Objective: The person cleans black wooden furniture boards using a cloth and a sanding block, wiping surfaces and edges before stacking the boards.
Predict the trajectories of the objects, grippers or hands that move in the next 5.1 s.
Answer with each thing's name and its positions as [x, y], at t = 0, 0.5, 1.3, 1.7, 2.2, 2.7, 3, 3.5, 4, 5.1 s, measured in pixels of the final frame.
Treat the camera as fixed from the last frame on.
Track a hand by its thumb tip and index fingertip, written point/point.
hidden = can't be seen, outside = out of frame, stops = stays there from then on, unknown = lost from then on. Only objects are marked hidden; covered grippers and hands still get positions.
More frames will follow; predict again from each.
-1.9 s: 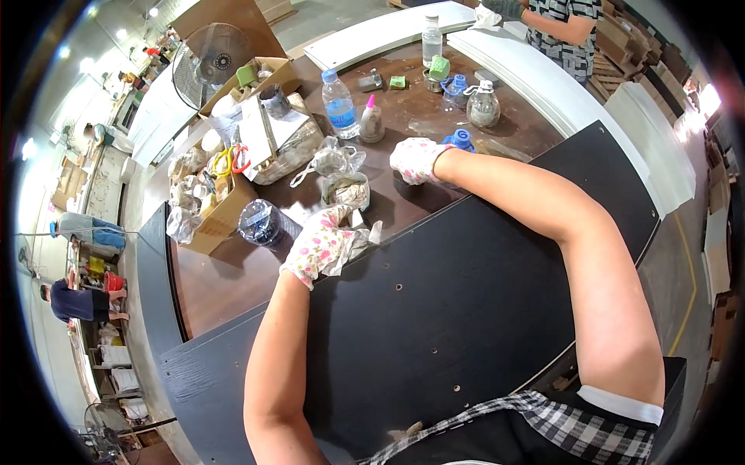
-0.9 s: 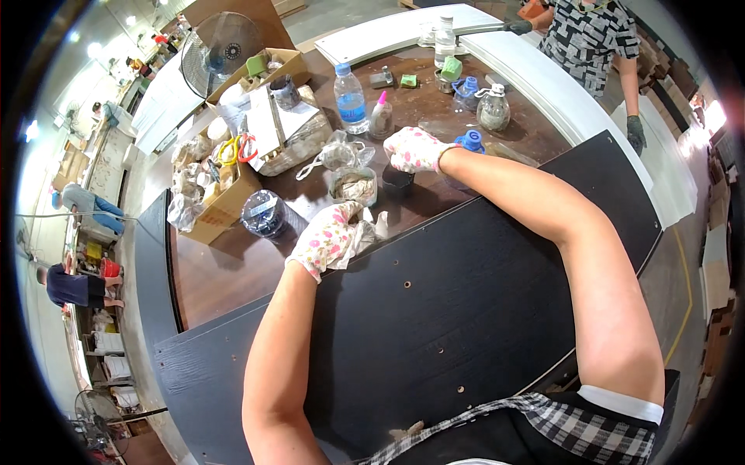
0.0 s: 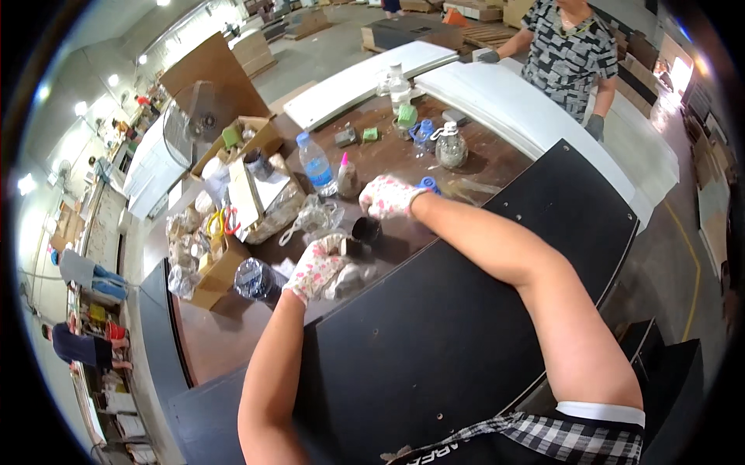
crumpled white cloth: [348, 279] [352, 278] [352, 275] [352, 273] [354, 255] [343, 282] [349, 286] [350, 285] [355, 286] [357, 293]
black-faced sanding block: [355, 249] [345, 248] [354, 247] [357, 246] [343, 219] [314, 241] [319, 242] [318, 245] [319, 243] [324, 247]
thin black spatula: hidden [371, 218] [372, 221] [377, 223] [350, 198] [339, 222] [336, 222] [344, 233] [338, 225] [344, 232]
left hand: [349, 262]/[356, 246] [349, 264]/[356, 255] [352, 260]/[356, 246] [351, 258]/[354, 246] [334, 228]/[343, 214] [321, 259]/[311, 250] [322, 263]/[316, 232] [322, 263]/[315, 233] [326, 264]/[324, 233] [330, 265]/[327, 240]
right hand: [375, 210]/[370, 210] [378, 206]/[376, 204] [384, 212]/[380, 212] [390, 214]/[386, 213] [373, 182]/[368, 182] [354, 205]/[348, 204] [353, 208]/[345, 206] [357, 216]/[353, 214] [357, 208]/[350, 207] [368, 202]/[361, 201]

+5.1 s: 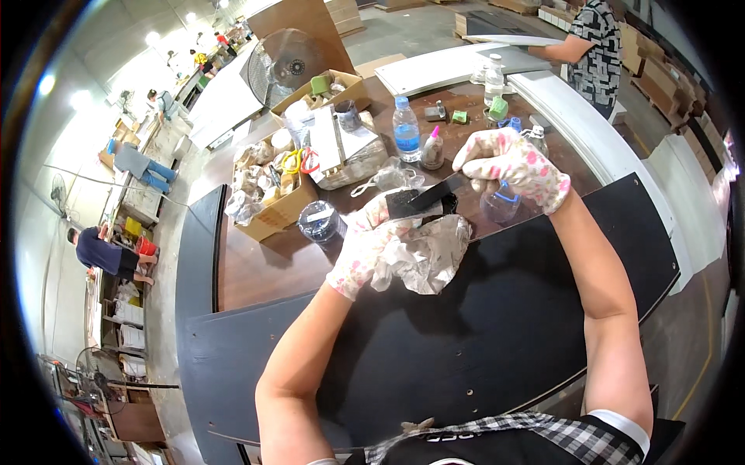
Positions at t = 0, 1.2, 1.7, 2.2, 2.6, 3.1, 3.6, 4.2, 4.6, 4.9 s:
crumpled white cloth: [427, 255] [426, 241] [436, 249] [435, 256] [435, 258] [432, 262] [348, 221] [361, 236] [366, 237] [367, 237]
black-faced sanding block: [407, 203] [402, 194] [414, 194] [416, 197] [420, 198] [423, 198] [317, 174] [341, 187] [351, 187] [351, 187]
thin black spatula: [436, 192] [431, 195] [446, 206] [465, 218] [455, 225] [445, 231] [452, 191] [454, 197] [454, 197] hidden
clear bottle top with blue cap and handle: [501, 203] [501, 203] [501, 203] [501, 203] [501, 203] [501, 203] [501, 203] [501, 203] [476, 199] [405, 205]
left hand: [409, 222]/[411, 198] [407, 212]/[401, 191] [412, 212]/[408, 207] [416, 219]/[414, 196] [419, 218]/[414, 197] [422, 220]/[421, 202] [322, 189]/[315, 196] [346, 204]/[337, 208] [353, 205]/[345, 196] [353, 205]/[345, 186]
right hand: [466, 170]/[459, 169] [447, 188]/[443, 188] [470, 213]/[458, 197] [468, 231]/[454, 223] [463, 244]/[448, 230] [455, 250]/[443, 237] [464, 178]/[464, 176] [468, 156]/[470, 151] [507, 167]/[507, 160] [461, 163]/[458, 149]

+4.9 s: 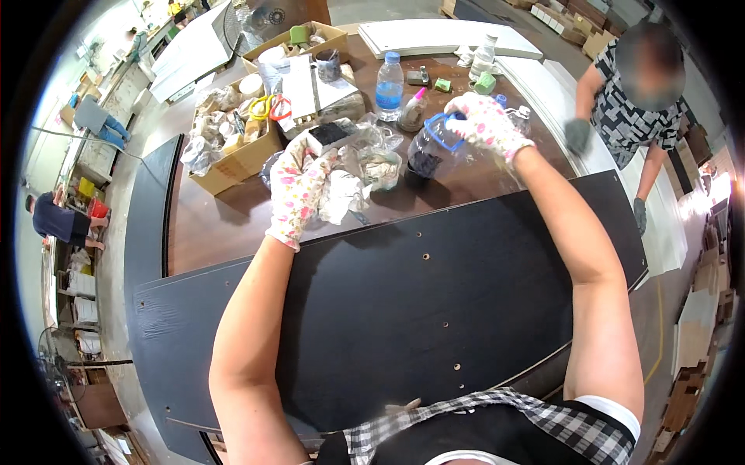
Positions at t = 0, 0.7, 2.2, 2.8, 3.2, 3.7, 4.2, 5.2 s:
crumpled white cloth: [343, 192] [369, 219] [260, 375] [246, 383] [240, 383] [240, 393] [241, 402] [242, 391]
black-faced sanding block: [332, 135] [373, 147] [245, 167] [220, 209] [227, 203] [211, 234] [204, 274] [217, 227]
clear bottle top with blue cap and handle: [433, 148] hidden hidden hidden hidden [313, 185] stops
left hand: [331, 155]/[324, 134] [365, 174]/[368, 141] [262, 384]/[252, 368] [249, 390]/[242, 377] [253, 395]/[240, 382] [252, 403]/[237, 392] [248, 410]/[233, 401] [249, 401]/[235, 387]
right hand: [452, 126]/[450, 113] [423, 126]/[403, 140] [274, 186]/[262, 176] [245, 232]/[236, 204] [243, 216]/[240, 199] [219, 247]/[219, 229] [212, 280]/[206, 262] [229, 232]/[225, 221]

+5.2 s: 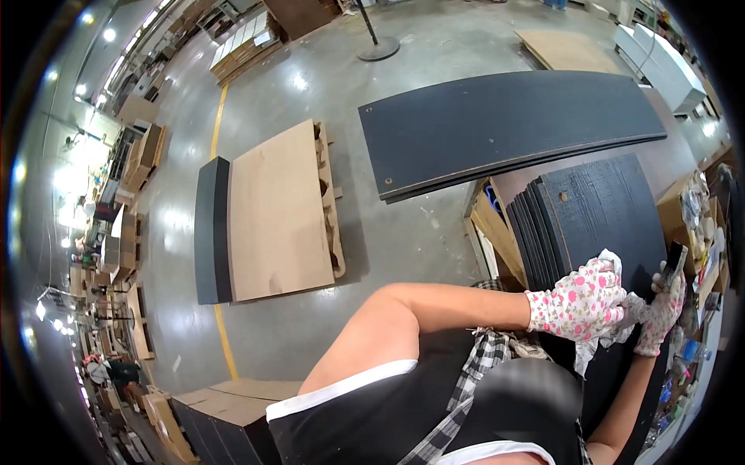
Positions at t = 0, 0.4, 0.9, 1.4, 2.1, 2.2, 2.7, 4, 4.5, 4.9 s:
crumpled white cloth: [617, 322] [618, 321] [620, 320] [617, 320] [599, 281] [550, 166] [612, 272] [620, 304] [613, 313] [617, 303]
black-faced sanding block: [675, 259] [679, 263] [679, 260] [679, 263] [673, 258] [669, 252] [660, 252] [647, 178] [658, 216] [652, 197]
left hand: [605, 326]/[610, 305] [609, 326]/[612, 309] [611, 322]/[614, 304] [612, 323]/[613, 303] [579, 274]/[585, 260] [538, 160]/[544, 146] [594, 257]/[615, 250] [611, 294]/[622, 291] [608, 300]/[614, 296] [608, 287]/[623, 292]
right hand: [677, 279]/[675, 264] [680, 281]/[677, 265] [680, 280]/[678, 265] [679, 280]/[681, 262] [672, 279]/[677, 258] [667, 272]/[673, 250] [659, 267]/[663, 251] [649, 188]/[654, 179] [658, 228]/[664, 221] [651, 209]/[658, 202]

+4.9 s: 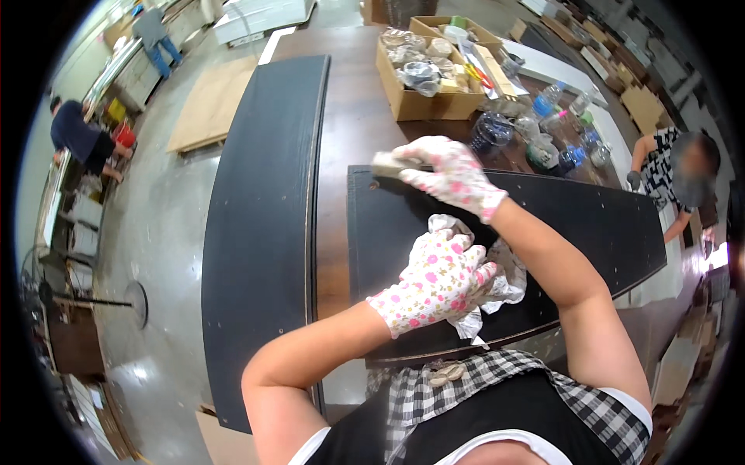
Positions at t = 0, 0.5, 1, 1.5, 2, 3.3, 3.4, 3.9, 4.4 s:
crumpled white cloth: [495, 282] [493, 277] [495, 279] [486, 281] [533, 277] [610, 262] [613, 260] [627, 263] [633, 264]
black-faced sanding block: [393, 166] [461, 160] [492, 171] [515, 174] [545, 181] [623, 191] [618, 186] [629, 189] [631, 195]
left hand: [474, 289]/[486, 267] [466, 292]/[479, 267] [466, 295]/[487, 271] [455, 296]/[480, 271] [506, 288]/[529, 266] [600, 267]/[605, 253] [601, 268]/[608, 254] [618, 272]/[625, 259] [627, 270]/[632, 260]
right hand: [406, 177]/[402, 156] [470, 179]/[466, 159] [500, 186]/[497, 170] [527, 185]/[524, 168] [559, 190]/[553, 174] [624, 194]/[620, 189] [620, 192]/[617, 187] [633, 196]/[629, 189] [635, 199]/[632, 195]

